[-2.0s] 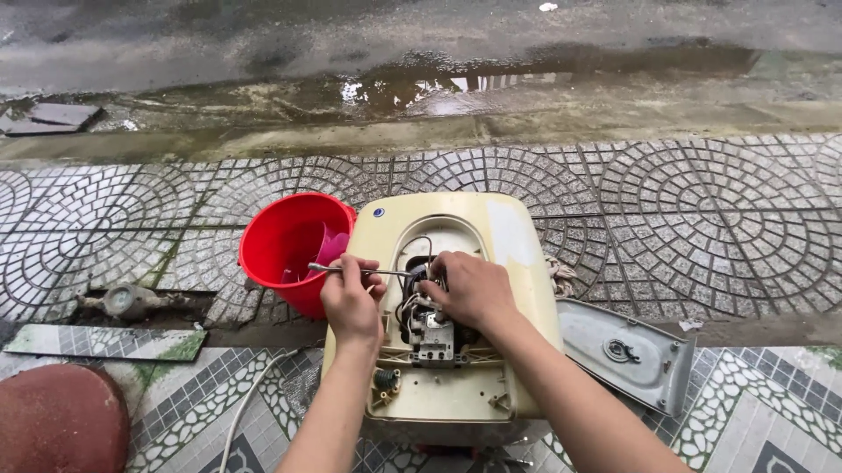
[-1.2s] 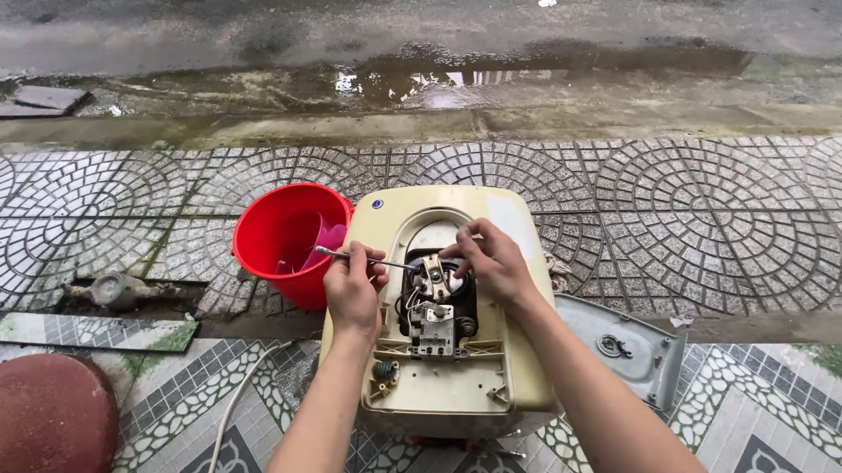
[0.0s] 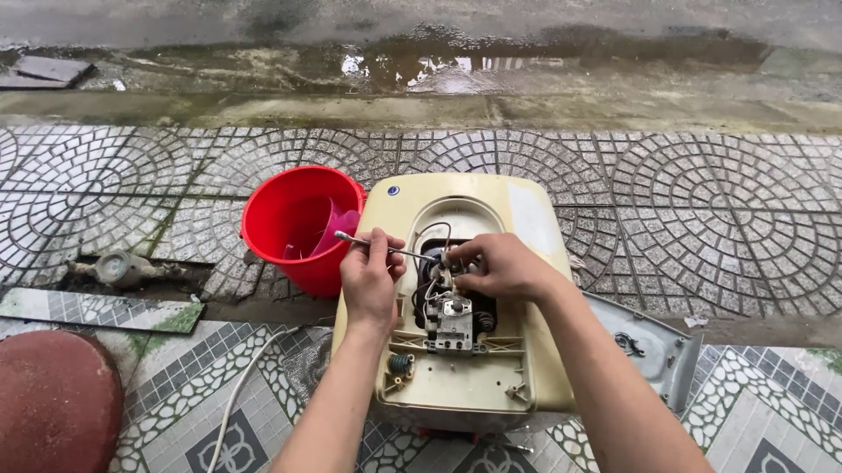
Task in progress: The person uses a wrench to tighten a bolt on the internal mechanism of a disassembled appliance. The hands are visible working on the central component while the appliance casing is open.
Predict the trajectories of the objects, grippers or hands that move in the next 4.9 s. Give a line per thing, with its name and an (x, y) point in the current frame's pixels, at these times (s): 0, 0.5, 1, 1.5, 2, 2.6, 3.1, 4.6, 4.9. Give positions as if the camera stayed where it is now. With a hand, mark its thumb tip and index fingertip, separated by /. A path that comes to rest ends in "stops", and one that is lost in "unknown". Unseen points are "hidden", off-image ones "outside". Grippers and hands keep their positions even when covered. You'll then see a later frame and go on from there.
silver combination wrench: (385, 247) (386, 247) (389, 247) (398, 245) (403, 248) (404, 245) (404, 245) stops
left hand: (376, 228)/(392, 241) (376, 228)/(392, 242) (378, 226)/(393, 241) (389, 231)/(401, 229) (400, 232)/(410, 236) (402, 230)/(410, 237) (400, 231)/(410, 236) (405, 232)/(400, 232) (405, 233)/(400, 232)
right hand: (461, 282)/(448, 257) (475, 285)/(457, 276) (458, 295)/(460, 266) (446, 284)/(451, 264) (452, 287)/(452, 255) (450, 286)/(453, 261) (447, 288)/(455, 257) (452, 265)/(452, 258) (462, 260)/(440, 240)

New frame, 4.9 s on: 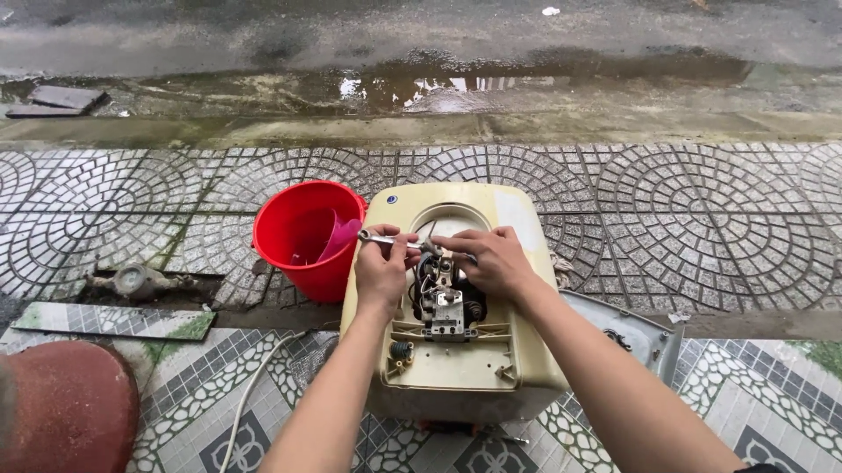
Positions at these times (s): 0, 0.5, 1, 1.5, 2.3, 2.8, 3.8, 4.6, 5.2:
silver combination wrench: (396, 242) (399, 246) (403, 248) (411, 246) (410, 247) (413, 249) (403, 244) (412, 248) (413, 248)
left hand: (402, 234)/(398, 234) (403, 237)/(404, 238) (409, 246)/(409, 240) (421, 253)/(415, 242) (431, 258)/(427, 255) (435, 258)/(427, 255) (429, 251)/(424, 250) (434, 256)/(425, 253) (434, 258)/(427, 254)
right hand: (453, 258)/(434, 241) (444, 275)/(434, 217) (445, 285)/(440, 237) (445, 287)/(449, 248) (444, 285)/(457, 268) (443, 284)/(445, 262) (440, 270)/(449, 264) (447, 273)/(443, 243) (446, 271)/(453, 266)

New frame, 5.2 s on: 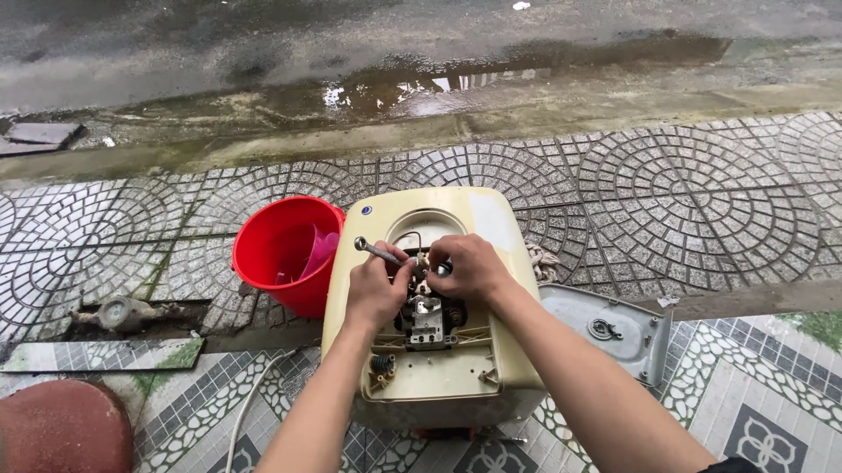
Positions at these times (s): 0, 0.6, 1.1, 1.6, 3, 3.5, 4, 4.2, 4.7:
silver combination wrench: (388, 256) (367, 250) (368, 248) (383, 253) (366, 247) (367, 247) (369, 247) (366, 247) (382, 250)
small metal wrench: (442, 268) (438, 269) (432, 260) (429, 249) (422, 247) (424, 247) (426, 254) (430, 236) (426, 247)
left hand: (410, 264)/(402, 261) (398, 250)/(391, 250) (401, 248)/(394, 249) (410, 259)/(401, 258) (401, 248)/(391, 249) (398, 246)/(390, 248) (401, 245)/(391, 247) (396, 244)/(389, 248) (409, 260)/(400, 258)
right hand: (425, 276)/(432, 270) (424, 279)/(430, 258) (423, 271)/(428, 250) (447, 247)/(438, 237) (422, 278)/(420, 248) (424, 278)/(420, 242) (422, 275)/(421, 250) (422, 260)/(423, 231) (436, 236)/(422, 240)

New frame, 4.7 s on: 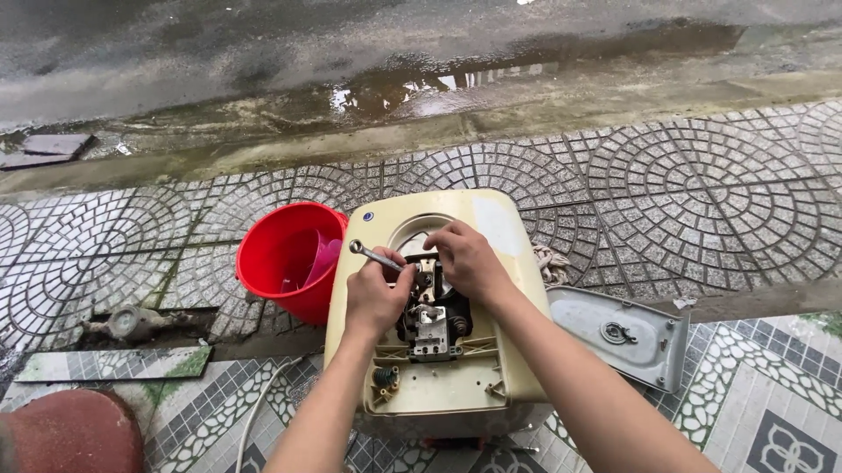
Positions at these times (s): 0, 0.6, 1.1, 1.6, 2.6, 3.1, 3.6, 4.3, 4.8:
right hand: (439, 243)/(425, 248) (428, 268)/(419, 262) (427, 284)/(412, 248) (424, 285)/(424, 258) (428, 291)/(418, 258) (429, 292)/(418, 260) (429, 284)/(422, 262) stops

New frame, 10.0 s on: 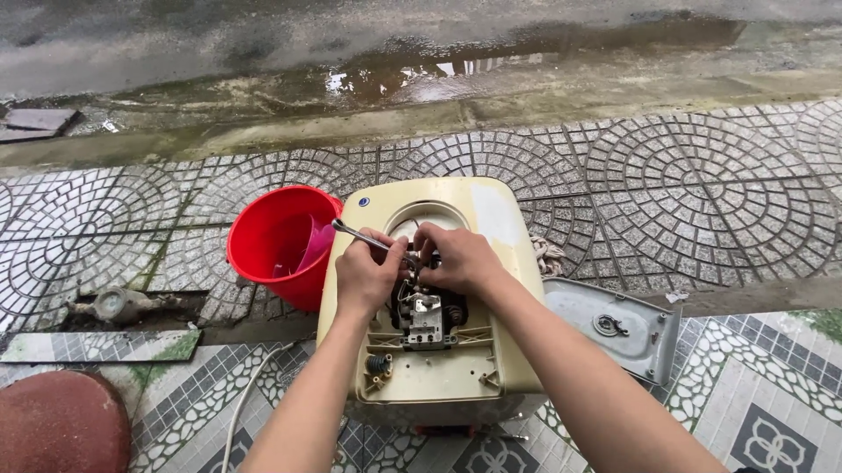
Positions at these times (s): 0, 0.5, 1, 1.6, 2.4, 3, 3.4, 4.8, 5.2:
left hand: (406, 239)/(396, 248) (404, 242)/(396, 249) (411, 252)/(399, 254) (393, 238)/(388, 244) (404, 243)/(397, 249) (407, 248)/(395, 251) (410, 255)/(396, 248) stops

